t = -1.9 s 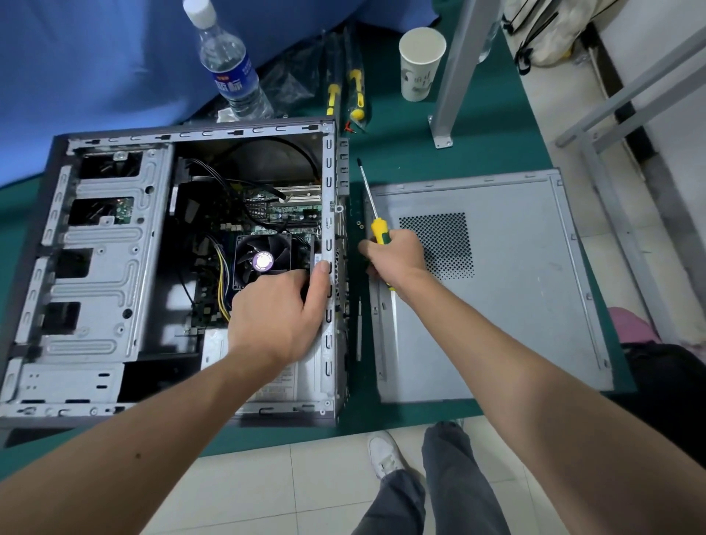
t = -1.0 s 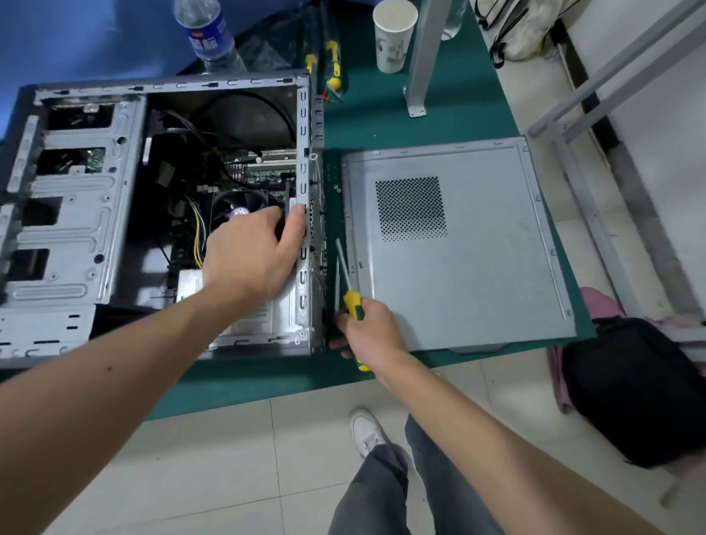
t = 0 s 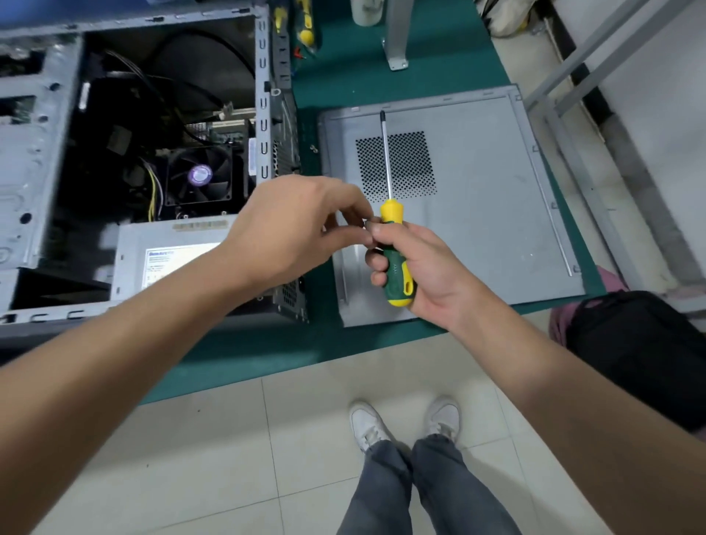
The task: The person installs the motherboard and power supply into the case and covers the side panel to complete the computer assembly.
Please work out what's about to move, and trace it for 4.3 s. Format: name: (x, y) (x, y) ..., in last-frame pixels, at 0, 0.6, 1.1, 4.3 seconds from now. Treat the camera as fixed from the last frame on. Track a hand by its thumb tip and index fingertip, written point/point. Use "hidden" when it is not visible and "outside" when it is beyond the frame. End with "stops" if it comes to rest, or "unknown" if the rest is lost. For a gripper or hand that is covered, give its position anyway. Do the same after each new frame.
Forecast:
yellow and green screwdriver: (392, 211) (435, 247) (436, 249) (392, 260)
small metal screw: (367, 222) (349, 184) (349, 194) hidden
left hand: (372, 228)/(369, 217) (347, 185)/(348, 176) (346, 193)/(349, 183) (321, 228)/(328, 236)
right hand: (366, 228)/(365, 232) (414, 252)/(450, 270) (419, 253)/(457, 269) (427, 264)/(429, 250)

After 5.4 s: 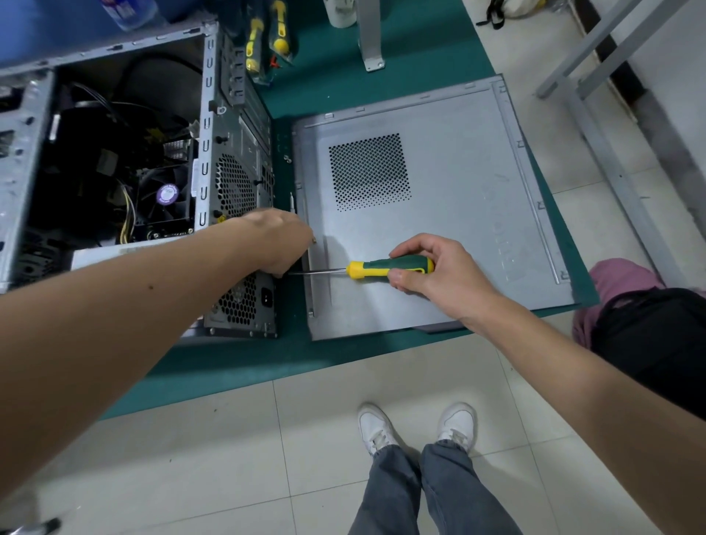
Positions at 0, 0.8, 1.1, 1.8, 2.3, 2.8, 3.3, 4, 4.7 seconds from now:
yellow and green screwdriver: (356, 270) (355, 265) (357, 272) (354, 264) (350, 261) (351, 251) stops
left hand: (281, 261)/(284, 260) (283, 268)/(285, 267) (284, 268)/(283, 268) (283, 246)/(285, 248) (225, 192)/(201, 169) (214, 187)/(189, 171) (210, 186)/(187, 175) stops
right hand: (391, 277)/(393, 261) (390, 270)/(393, 254) (391, 277)/(394, 261) (387, 252)/(390, 250) (385, 229)/(393, 253) (380, 233)/(385, 231) (376, 216)/(388, 235) (379, 220)/(390, 238) (374, 225)/(388, 236)

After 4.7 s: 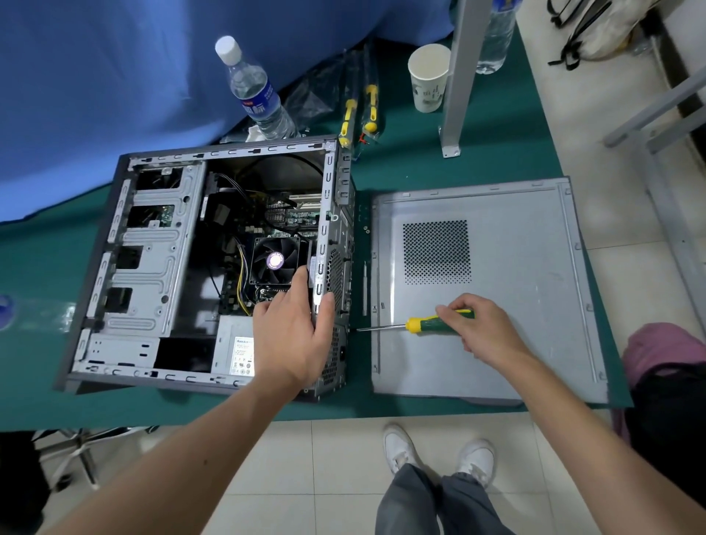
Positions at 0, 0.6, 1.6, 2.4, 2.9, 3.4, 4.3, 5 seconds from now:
yellow and green screwdriver: (414, 325) (413, 328) (413, 323) (413, 324) (425, 317) (402, 280) (405, 281) (395, 282)
left hand: (325, 290)/(301, 266) (325, 289)/(300, 266) (325, 290)/(300, 267) (326, 290)/(301, 266) (326, 290)/(300, 264) (325, 290)/(301, 265) (324, 291)/(300, 266) (359, 313)/(365, 292)
right hand: (438, 307)/(448, 319) (438, 318)/(442, 320) (441, 315)/(445, 309) (436, 314)/(442, 312) (451, 305)/(448, 317) (395, 306)/(396, 302) (396, 296)/(401, 310) (371, 307)/(375, 309)

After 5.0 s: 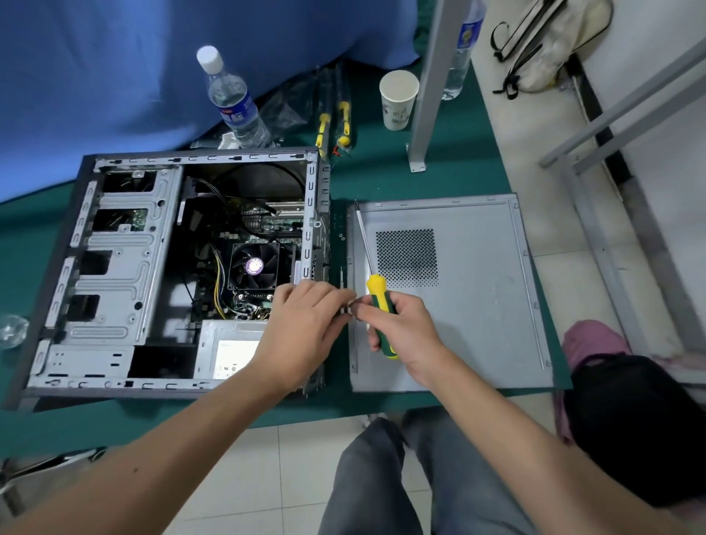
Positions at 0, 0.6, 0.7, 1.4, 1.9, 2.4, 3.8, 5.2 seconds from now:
yellow and green screwdriver: (376, 285) (402, 297) (401, 302) (417, 308) (421, 308) (413, 341) (390, 330) (390, 329)
small metal screw: (346, 310) (335, 274) (336, 276) (341, 284) (344, 293) hidden hidden hidden
left hand: (344, 314)/(349, 294) (334, 280)/(335, 274) (334, 281)/(333, 275) (336, 286)/(337, 280) (346, 287)/(345, 288) (345, 330)/(345, 327) (313, 288)/(297, 300) (311, 291)/(292, 306)
right hand: (354, 309)/(358, 310) (389, 303)/(422, 323) (393, 307)/(426, 324) (416, 315)/(437, 320) (423, 323)/(429, 311) (426, 354)/(420, 339) (408, 315)/(411, 319) (417, 310)/(421, 323)

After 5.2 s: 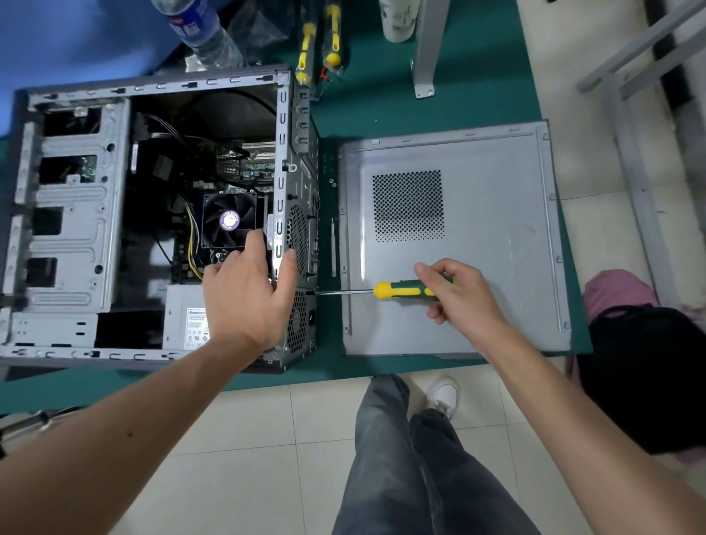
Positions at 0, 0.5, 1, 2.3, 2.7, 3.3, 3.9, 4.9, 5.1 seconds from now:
yellow and green screwdriver: (383, 290) (383, 292) (383, 293) (322, 267) (320, 277) stops
computer case side panel: (451, 237) (451, 237) (451, 237) (451, 237) (451, 237) (451, 237) (467, 225) (517, 102) (524, 75)
left hand: (287, 250)/(267, 267) (287, 251)/(269, 268) (286, 250)/(268, 267) (287, 249)/(270, 265) (287, 251)/(272, 264) (286, 249)/(272, 261) (289, 250)/(258, 224) (372, 80)/(356, 73) (386, 7)/(386, 4)
right hand: (415, 268)/(420, 282) (416, 277)/(425, 280) (415, 272)/(421, 290) (320, 293)/(325, 288) (335, 298)/(332, 295) (424, 351)/(415, 356) (434, 340)/(425, 333) (569, 78)/(644, 32) (597, 25)/outside

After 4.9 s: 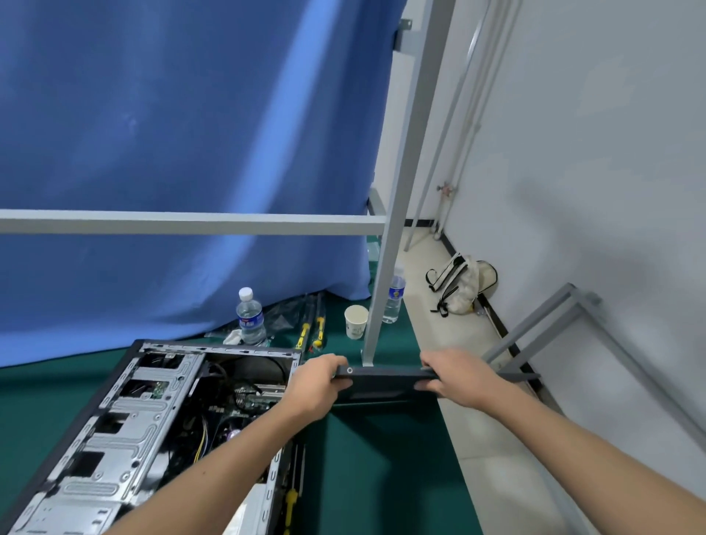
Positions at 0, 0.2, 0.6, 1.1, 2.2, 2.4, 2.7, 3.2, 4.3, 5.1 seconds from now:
computer case side panel: (406, 385) (408, 374) (439, 346) (444, 230) (302, 361) (282, 379) (289, 392) (281, 415) (237, 446) (226, 445)
left hand: (347, 375)/(343, 374) (353, 356)/(354, 356) (345, 325)/(322, 312) (323, 261)/(328, 265) (162, 282)/(150, 303) (150, 306)/(140, 321) (162, 334)/(160, 328) (169, 379)/(168, 360) (158, 419)/(140, 387) (149, 414)/(121, 409)
right hand: (414, 383)/(431, 374) (419, 369)/(433, 360) (429, 309)/(458, 294) (550, 161)/(581, 189) (380, 309)/(382, 313) (361, 332)/(366, 328) (366, 345)/(373, 342) (353, 382)/(366, 367) (291, 427)/(316, 400) (290, 428)/(316, 402)

